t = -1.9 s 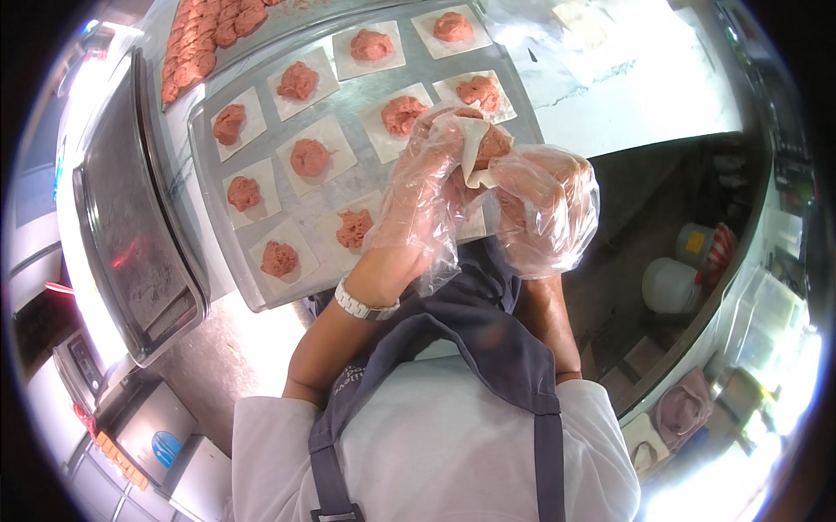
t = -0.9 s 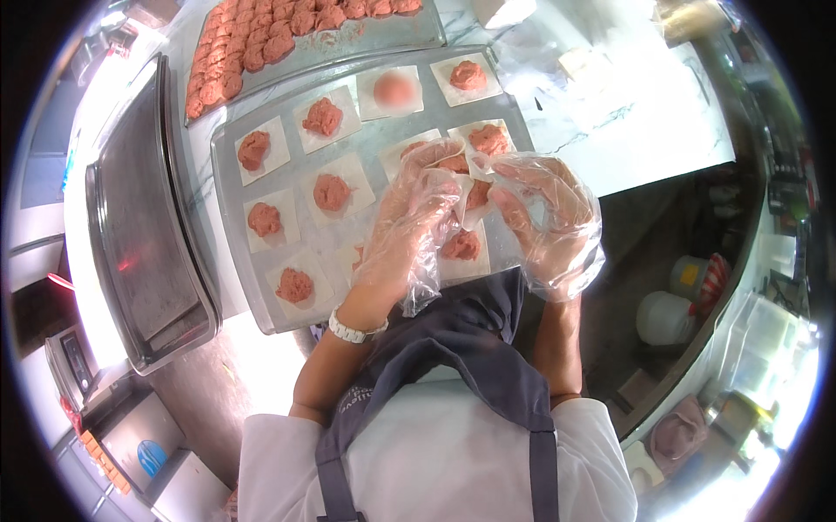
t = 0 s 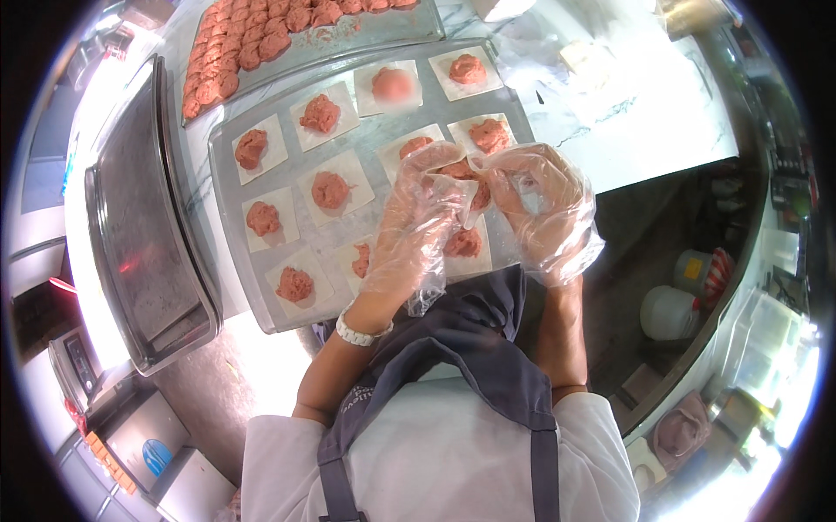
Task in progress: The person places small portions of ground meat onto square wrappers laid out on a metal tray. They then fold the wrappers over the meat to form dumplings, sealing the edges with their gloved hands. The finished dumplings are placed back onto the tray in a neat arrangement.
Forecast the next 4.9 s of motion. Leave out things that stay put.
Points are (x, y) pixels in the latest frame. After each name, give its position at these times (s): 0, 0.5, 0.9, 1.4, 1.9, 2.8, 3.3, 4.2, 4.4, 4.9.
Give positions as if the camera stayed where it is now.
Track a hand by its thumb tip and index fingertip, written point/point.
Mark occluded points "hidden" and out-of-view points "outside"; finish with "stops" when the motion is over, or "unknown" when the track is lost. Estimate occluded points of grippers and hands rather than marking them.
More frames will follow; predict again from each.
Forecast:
square dumpling wrapper with meat filling: (468, 183) (464, 187) (461, 184) (393, 142) (325, 139) (339, 135) (338, 131) (282, 135) (273, 143) (270, 146)
small lump of ground meat: hidden hidden hidden hidden hidden hidden hidden (375, 48) (416, 3) (340, 22)
left hand: (457, 201)/(453, 153) (454, 201)/(448, 156) (442, 193)/(442, 154) (371, 149)/(373, 118) (318, 152)/(314, 122) (313, 134)/(311, 110) (307, 133)/(313, 106) (255, 147)/(261, 127) (242, 160)/(248, 135) (239, 169)/(246, 143)
right hand: (493, 179)/(499, 165) (495, 171)/(494, 165) (495, 158)/(499, 158) (436, 175)/(415, 135) (359, 154)/(337, 131) (350, 141)/(330, 121) (345, 139)/(329, 125) (362, 79)/(369, 48) (397, 17)/outside (377, 22)/(370, 8)

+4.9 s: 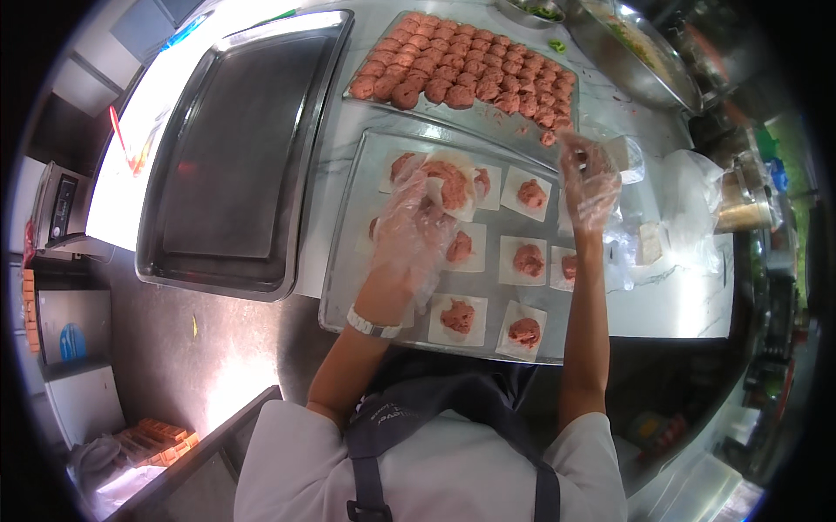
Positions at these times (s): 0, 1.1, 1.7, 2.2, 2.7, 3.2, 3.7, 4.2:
square dumpling wrapper with meat filling: (448, 184) (457, 188) (450, 187) (471, 201) (472, 208) (471, 202) (454, 196) (455, 200)
left hand: (416, 183)/(423, 165) (438, 193)/(442, 173) (422, 185)/(429, 167) (445, 195)/(451, 174) (455, 209)/(458, 184) (460, 206)/(458, 183) (456, 213)/(444, 181) (454, 214)/(446, 187)
right hand: (561, 150)/(563, 136) (485, 208)/(489, 199) (562, 140)/(565, 126) (515, 179)/(489, 183) (500, 191)/(500, 192) (504, 196)/(504, 191) (470, 227)/(487, 219) (469, 226)/(480, 221)

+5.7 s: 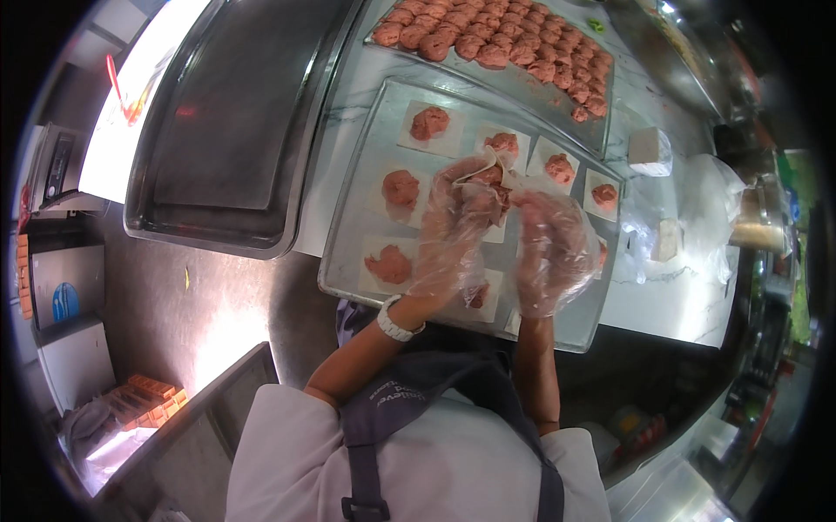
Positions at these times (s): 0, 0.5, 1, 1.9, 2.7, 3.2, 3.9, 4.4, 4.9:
square dumpling wrapper with meat filling: (489, 185) (489, 183) (487, 185) (493, 203) stops
left hand: (493, 201)/(484, 163) (494, 201)/(480, 165) (491, 193)/(480, 162) (468, 175)/(469, 167) (465, 178)/(476, 171) (470, 180)/(482, 171) (468, 183)/(478, 176) (480, 188)/(489, 185) (472, 195)/(486, 177)
right hand: (513, 210)/(529, 194) (511, 195)/(536, 162) (510, 193)/(528, 168) (532, 246)/(536, 228) (528, 246)/(537, 230) (506, 267)/(494, 253) (516, 246)/(510, 239) (508, 249)/(509, 235) (498, 222)/(519, 203)

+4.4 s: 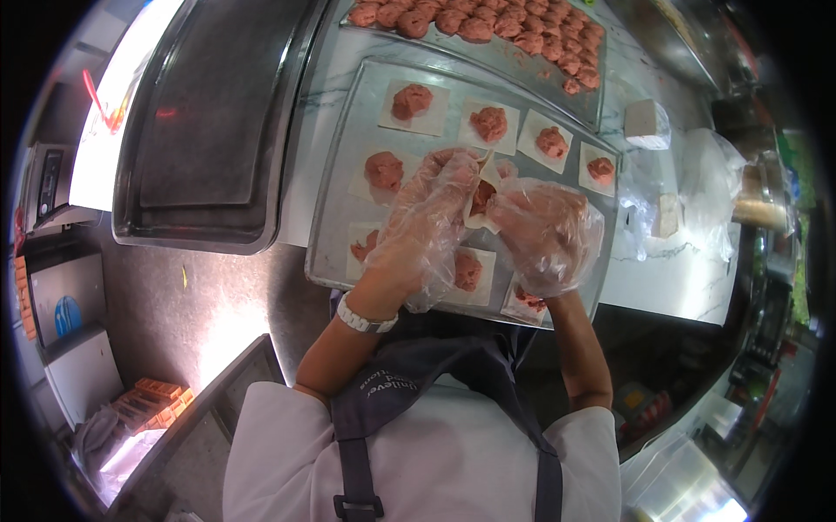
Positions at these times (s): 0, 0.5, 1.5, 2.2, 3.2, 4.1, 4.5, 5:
square dumpling wrapper with meat filling: (483, 193) (479, 188) (477, 185) (490, 193) (486, 209) (493, 215) (491, 215) (490, 204)
left hand: (463, 166)/(474, 162) (454, 174)/(470, 154) (476, 203)/(477, 175) (448, 200)/(454, 159) (477, 244)/(474, 192) (493, 241)/(488, 205) (493, 235)/(483, 180) (467, 183)/(480, 171)
right hand: (498, 229)/(498, 215) (484, 201)/(506, 180) (486, 204)/(495, 186) (506, 220)/(524, 180) (491, 234)/(512, 210) (484, 234)/(504, 215) (494, 231)/(507, 211) (525, 215)/(535, 195)

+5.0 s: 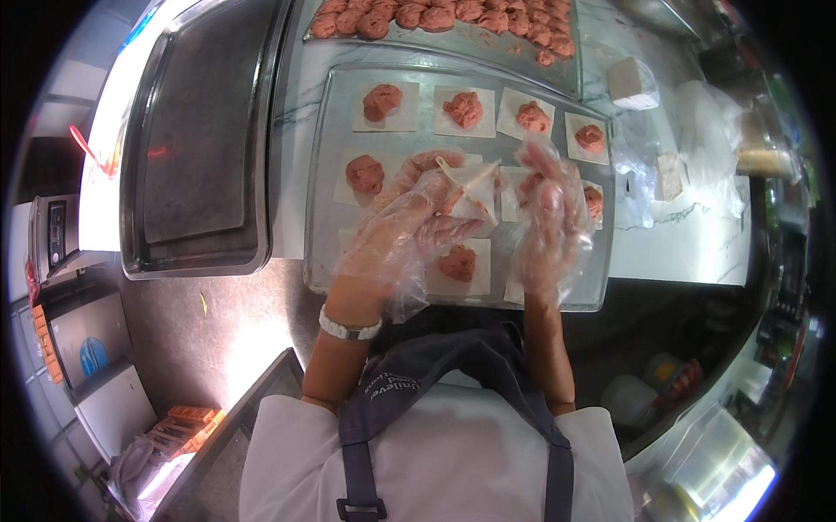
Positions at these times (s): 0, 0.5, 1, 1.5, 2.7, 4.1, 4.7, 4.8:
square dumpling wrapper with meat filling: (469, 191) (482, 194) (476, 201) (473, 211) (473, 217) (456, 195) stops
left hand: (440, 174)/(456, 159) (460, 208)/(459, 171) (461, 202)/(459, 181) (460, 216)/(461, 203) (468, 212)/(467, 206) (436, 189)/(460, 162) (450, 195)/(462, 165) (448, 191)/(462, 166)
right hand: (505, 196)/(514, 174) (504, 221)/(514, 207) (479, 227)/(500, 205) (472, 233)/(493, 214) (478, 224)/(492, 212) (471, 221)/(488, 191) (488, 211)/(495, 196) (504, 202)/(506, 187)

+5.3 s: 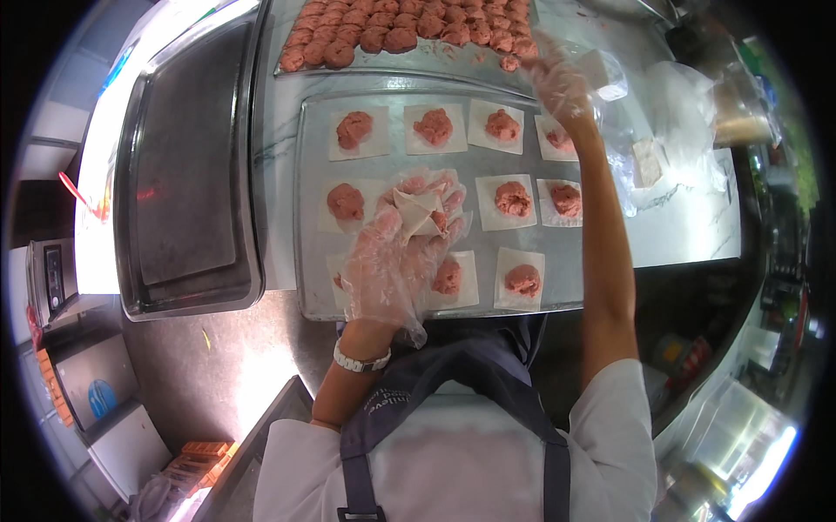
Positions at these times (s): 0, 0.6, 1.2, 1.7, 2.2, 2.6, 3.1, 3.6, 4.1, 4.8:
square dumpling wrapper with meat filling: (421, 214) (418, 209) (419, 191) (431, 204) (438, 210) (433, 214) (433, 216) (434, 220) (440, 213) (440, 212)
left hand: (389, 210)/(421, 180) (376, 207)/(420, 173) (371, 191)/(412, 157) (413, 195)/(431, 171) (417, 205)/(421, 190) (417, 206)/(417, 193) (417, 212)/(417, 196) (422, 218)/(419, 207) (413, 214)/(414, 191) (417, 215)/(415, 193)
right hand: (531, 64)/(528, 48) (564, 85)/(549, 61) (445, 226)/(462, 184) (458, 220)/(468, 192) (445, 224)/(456, 198) (439, 225)/(453, 198) (437, 229)/(448, 203) (433, 229)/(445, 205) (450, 231)/(471, 186) (447, 228)/(478, 168)

